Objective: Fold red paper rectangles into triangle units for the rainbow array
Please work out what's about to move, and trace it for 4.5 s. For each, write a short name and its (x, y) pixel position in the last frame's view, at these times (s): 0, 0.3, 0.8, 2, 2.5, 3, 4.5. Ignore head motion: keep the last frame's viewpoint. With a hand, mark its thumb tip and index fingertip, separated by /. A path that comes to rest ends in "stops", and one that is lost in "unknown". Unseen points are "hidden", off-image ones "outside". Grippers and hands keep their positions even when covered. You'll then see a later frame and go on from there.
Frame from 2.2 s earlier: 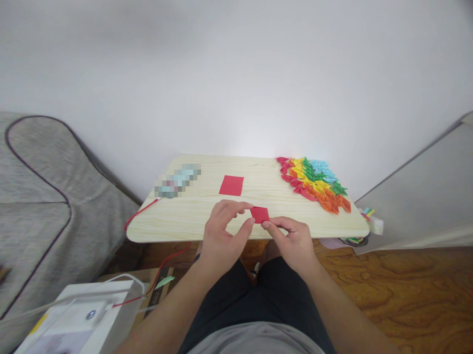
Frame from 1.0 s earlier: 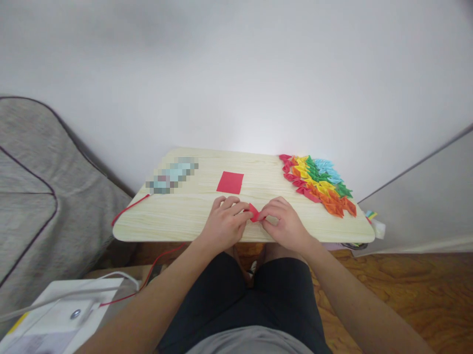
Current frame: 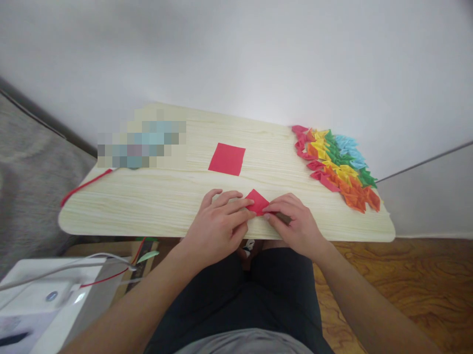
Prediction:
left hand: (246, 220)/(258, 218) (246, 220)/(257, 216) (243, 220)/(257, 215) (248, 226)/(259, 216) (252, 232)/(261, 218) (253, 236)/(262, 220) (249, 216)/(248, 218)
right hand: (268, 214)/(263, 212) (267, 206)/(264, 206) (267, 206)/(265, 207) (264, 204)/(264, 201) (261, 206)/(262, 199) (262, 211)/(262, 204) (259, 218)/(258, 217)

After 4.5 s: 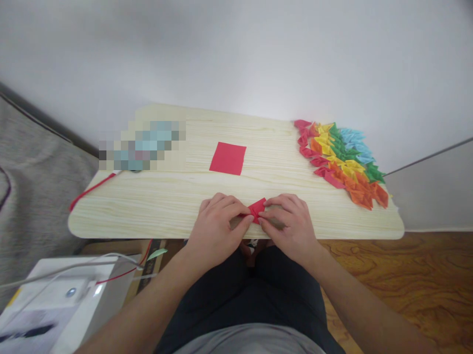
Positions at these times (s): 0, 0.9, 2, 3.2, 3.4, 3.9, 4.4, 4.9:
folded red paper: (256, 209) (255, 209) (256, 208) (249, 226) (249, 229) stops
left hand: (251, 217)/(251, 219) (250, 214)/(247, 216) (249, 213)/(249, 213) (241, 237)/(246, 233) (243, 239)/(246, 239) (243, 238)/(245, 238) (243, 233)/(244, 236) (244, 230)/(243, 233)
right hand: (262, 219)/(260, 217) (260, 220)/(260, 217) (260, 219)/(260, 217) (257, 220)/(251, 220) (260, 231)/(253, 230) (260, 240)/(258, 234) (261, 236)/(257, 233) (261, 232)/(259, 232)

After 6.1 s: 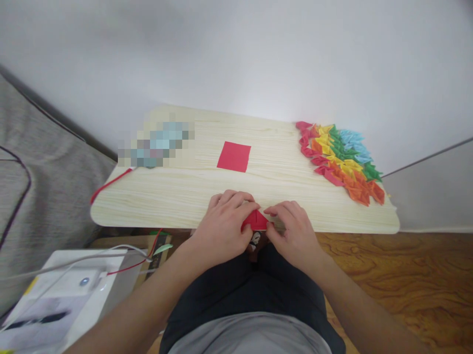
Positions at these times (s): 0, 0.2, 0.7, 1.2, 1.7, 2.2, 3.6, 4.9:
folded red paper: (256, 221) (258, 221) (259, 217) (270, 207) (269, 202) (265, 208) stops
left hand: (248, 224)/(261, 211) (253, 223)/(263, 214) (251, 222)/(261, 216) (269, 209)/(266, 209) (261, 206)/(267, 208) (255, 216)/(258, 219) (257, 212)/(252, 214) (256, 210)/(257, 208)
right hand: (271, 224)/(265, 215) (271, 224)/(267, 217) (263, 223)/(265, 218) (268, 217)/(271, 209) (280, 208)/(274, 208) (276, 219)/(270, 217) (277, 213)/(278, 215) (277, 210)/(281, 212)

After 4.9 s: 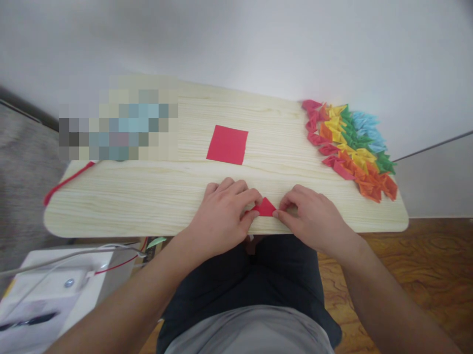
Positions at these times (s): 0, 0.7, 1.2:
left hand: (255, 212)/(257, 209) (250, 213)/(260, 215) (251, 236)/(263, 220)
right hand: (279, 210)/(283, 212) (282, 223)/(276, 215) (272, 239)/(275, 215)

